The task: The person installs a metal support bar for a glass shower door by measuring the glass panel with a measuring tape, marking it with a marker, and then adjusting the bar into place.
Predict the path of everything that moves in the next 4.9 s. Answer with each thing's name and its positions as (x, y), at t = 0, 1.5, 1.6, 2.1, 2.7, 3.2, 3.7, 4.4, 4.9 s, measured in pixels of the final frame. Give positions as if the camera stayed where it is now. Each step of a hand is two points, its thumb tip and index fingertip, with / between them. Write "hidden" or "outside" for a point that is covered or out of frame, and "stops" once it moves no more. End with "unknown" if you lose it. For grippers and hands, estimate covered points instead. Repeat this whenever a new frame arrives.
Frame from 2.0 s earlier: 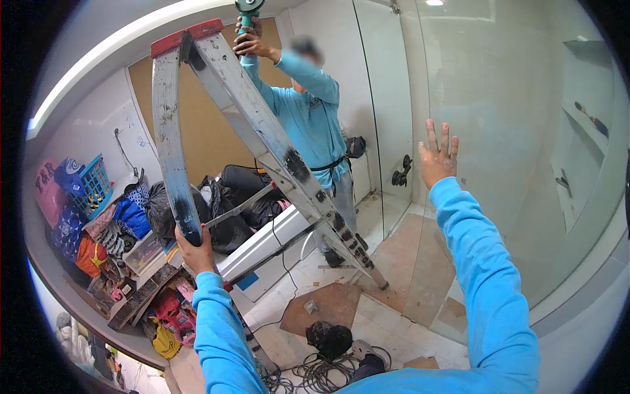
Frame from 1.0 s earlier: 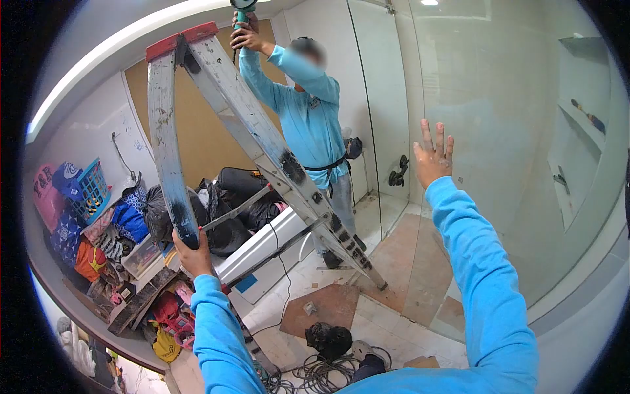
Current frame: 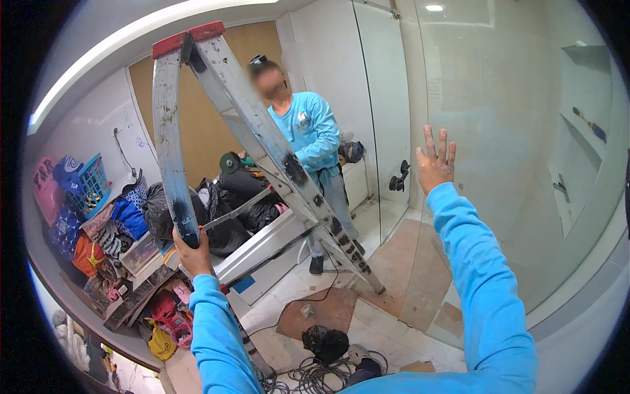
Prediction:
left hand: (201, 232)/(175, 225) (201, 230)/(175, 225) (201, 230)/(175, 225) (201, 229)/(175, 224) (202, 229)/(176, 225) (203, 231)/(177, 226) (205, 230)/(177, 227) (199, 227)/(176, 224) (190, 216)/(167, 218)
right hand: (424, 160)/(420, 155) (424, 165)/(418, 154) (423, 165)/(418, 155) (415, 212)/(412, 199) (446, 382)/(448, 380) (421, 365)/(423, 361) (429, 369)/(431, 366) (415, 345)/(417, 341) (333, 99)/(335, 96)

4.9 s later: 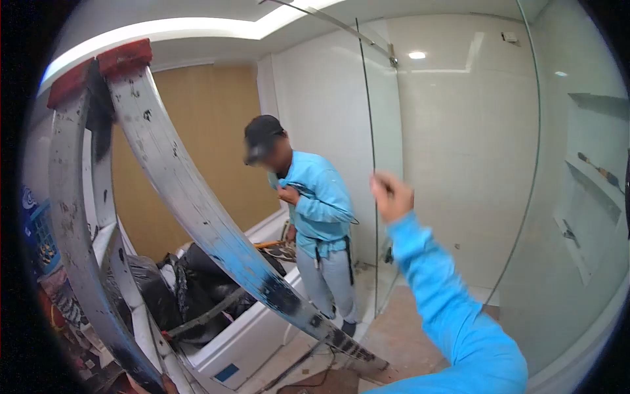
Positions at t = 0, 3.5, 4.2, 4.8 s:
shiny metal support bar: (340, 24) (311, 8) (345, 54) hidden
left hand: (163, 374)/(128, 370) (167, 373)/(130, 362) (161, 369)/(137, 363) (148, 369)/(126, 370)
right hand: (373, 186)/(373, 179) outside (368, 290)/(369, 291) (371, 352)/(371, 349)

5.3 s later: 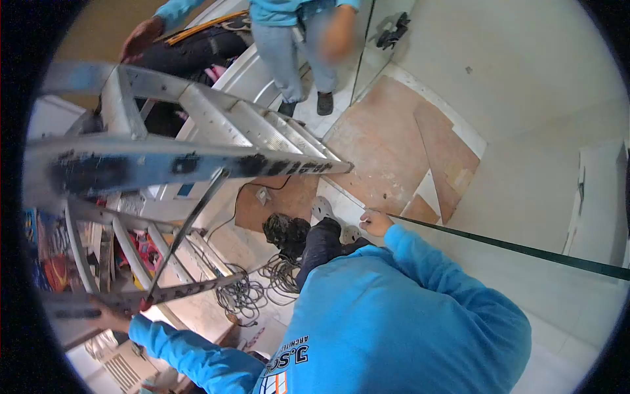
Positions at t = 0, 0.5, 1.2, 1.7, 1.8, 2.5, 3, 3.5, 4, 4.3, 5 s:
aluminium stepladder with red top: (157, 192) (189, 143) (183, 85) (216, 11) (220, 3) (382, 65) (414, 95) (517, 107) (602, 136) stops
combination square with steel ruler: (584, 196) (584, 196) (584, 196) (584, 196) (584, 196) (584, 196) (584, 196) (584, 196) (584, 196) (593, 213) (587, 221)
white and red marker: hidden hidden hidden hidden hidden hidden hidden hidden hidden (607, 237) (605, 210)
left hand: (91, 296)/(85, 312) (89, 155)/(70, 167) (163, 190)/(143, 207) (219, 156)/(195, 183) (220, 153)/(190, 186) (303, 194)/(268, 238) (356, 214)/(344, 243) (420, 189)/(409, 231) (523, 198)/(527, 224) (587, 218)/(590, 219) (587, 222)/(587, 221)
right hand: (360, 226)/(363, 219) (375, 170)/(379, 168) (354, 93)/(354, 94) (329, 91)/(327, 91) (343, 96)/(340, 95) (398, 91)/(393, 90) (382, 89)/(382, 90) (293, 54)/(299, 57) (489, 170)/(479, 176) (577, 263)/(578, 268) (550, 230)/(548, 235)

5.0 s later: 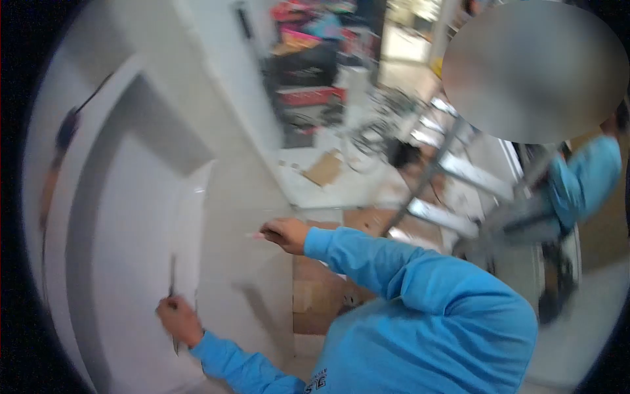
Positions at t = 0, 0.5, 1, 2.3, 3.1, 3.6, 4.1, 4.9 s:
combination square with steel ruler: (174, 300) (206, 222) (374, 218) (497, 36) hidden hidden hidden hidden
white and red marker: (260, 235) (417, 272) (503, 219) (593, 82) hidden hidden (596, 72) hidden
left hand: (175, 298)/(172, 302) (207, 254)/(211, 230) (381, 229)/(385, 208) outside unknown
right hand: (270, 239)/(266, 234) (417, 258)/(415, 257) (508, 209)/(506, 206) (586, 72)/(578, 68) (586, 78)/(574, 79) (577, 69)/(571, 78) (597, 64)/(590, 73) unknown

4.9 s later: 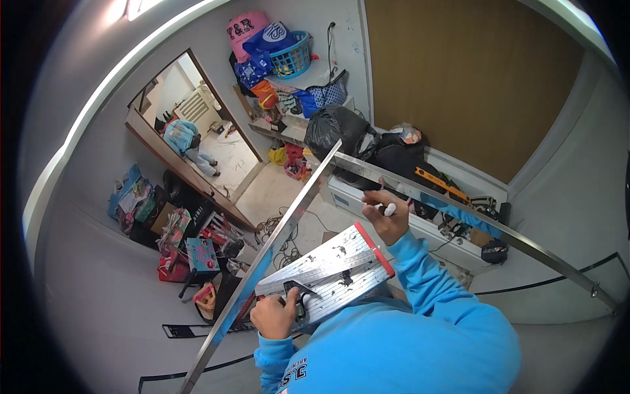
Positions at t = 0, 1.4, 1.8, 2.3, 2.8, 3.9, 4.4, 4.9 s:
combination square with steel ruler: (303, 293) (339, 257) (339, 257) (339, 257) (339, 257) (339, 257) (339, 257) (319, 274)
white and red marker: (388, 210) (397, 173) (400, 173) (401, 173) (400, 171) (399, 176) (379, 238) (394, 259)
shiny metal support bar: (472, 215) (458, 193) (469, 201) (474, 204) (473, 203) (470, 198) (478, 206) (478, 206)
shiny metal support bar: (256, 271) (273, 242) (272, 246) (269, 250) (272, 247) (278, 239) (264, 265) (264, 265)
left hand: (296, 291)/(282, 305) (332, 174)/(321, 152) (332, 175)/(322, 153) (330, 174)/(323, 152) (331, 176)/(324, 152) (341, 176)/(320, 161) (363, 247)/(359, 240) (329, 282)/(323, 270)
right hand: (363, 209)/(368, 193) (364, 159)/(371, 155) (365, 158)/(372, 155) (365, 158)/(373, 155) (365, 154)/(373, 153) (366, 166)/(374, 159) (381, 244)/(381, 221) (373, 250)/(376, 242)

